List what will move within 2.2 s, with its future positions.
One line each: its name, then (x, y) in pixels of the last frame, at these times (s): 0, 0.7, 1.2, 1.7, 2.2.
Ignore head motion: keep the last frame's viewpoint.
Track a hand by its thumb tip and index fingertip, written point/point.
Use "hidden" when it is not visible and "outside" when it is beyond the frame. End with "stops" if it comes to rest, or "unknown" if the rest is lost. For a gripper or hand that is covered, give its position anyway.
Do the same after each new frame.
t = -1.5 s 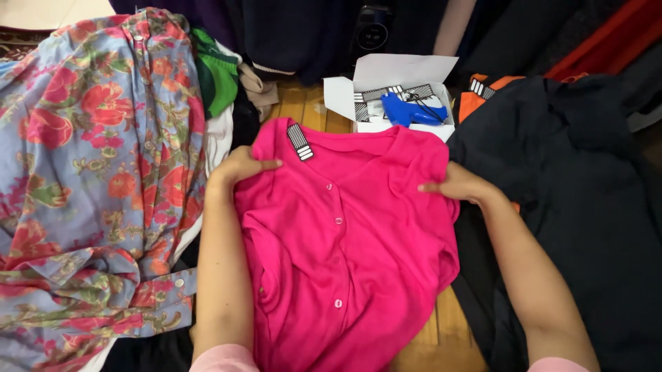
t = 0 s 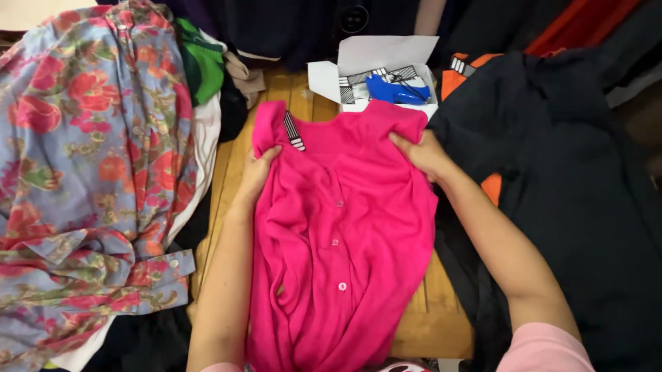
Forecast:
bright pink buttoned top: (339, 236) (463, 192) (531, 161) (495, 178) (499, 166)
left hand: (282, 148)/(278, 144) (423, 83)/(413, 78) (497, 51)/(490, 41) (477, 77)/(445, 62) (471, 56)/(456, 26)
right hand: (390, 132)/(394, 133) (597, 48)/(605, 35) outside (561, 85)/(586, 81) (613, 62)/(620, 51)

